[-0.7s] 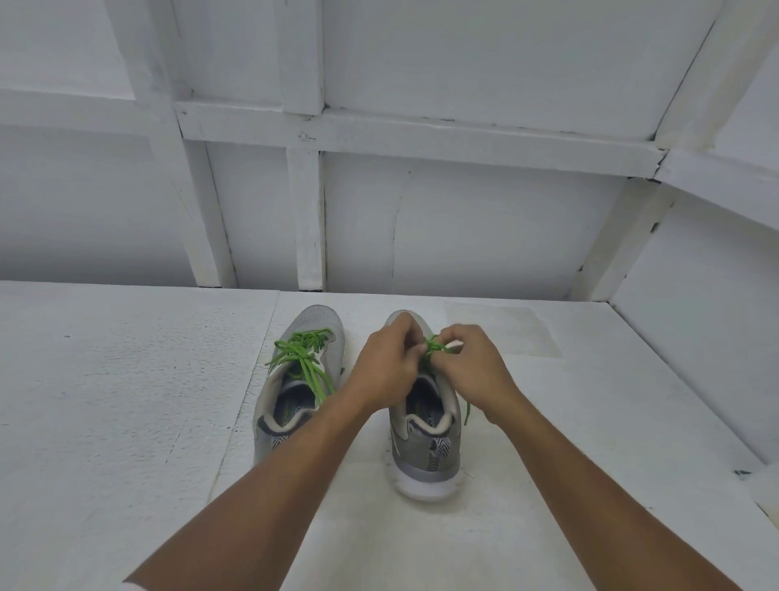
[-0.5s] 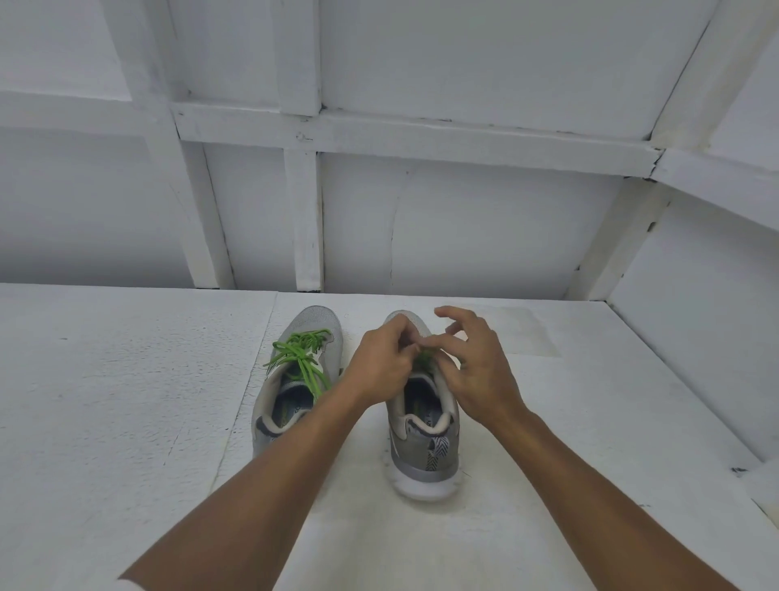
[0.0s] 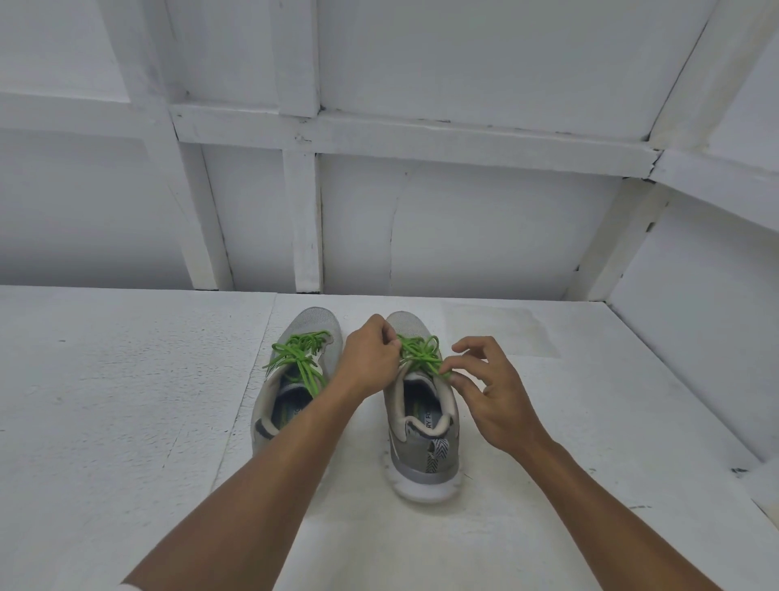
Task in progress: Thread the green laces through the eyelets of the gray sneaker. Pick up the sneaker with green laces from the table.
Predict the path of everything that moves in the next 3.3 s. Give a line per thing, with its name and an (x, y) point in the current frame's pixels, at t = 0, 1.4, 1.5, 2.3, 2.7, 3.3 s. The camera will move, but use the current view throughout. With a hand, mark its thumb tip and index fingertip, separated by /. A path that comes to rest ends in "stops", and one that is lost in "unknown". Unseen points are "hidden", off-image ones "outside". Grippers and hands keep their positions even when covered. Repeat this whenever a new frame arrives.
gray sneaker with green laces: (293, 386) (293, 386) (293, 386) (271, 397) (254, 394) outside
gray sneaker with green laces: (420, 407) (420, 407) (420, 407) (370, 386) (363, 381) (179, 474)
green shoelace: (421, 352) (419, 357) (419, 357) (378, 346) (372, 342) (175, 415)
left hand: (391, 339)/(396, 340) (384, 333)/(376, 317) (369, 333)/(361, 321) (329, 436)/(314, 420) (320, 435)/(313, 418) outside
right hand: (449, 375)/(439, 374) (449, 389)/(435, 372) (436, 398)/(423, 369) (344, 431)/(359, 409) (329, 426)/(343, 406) outside/(180, 579)

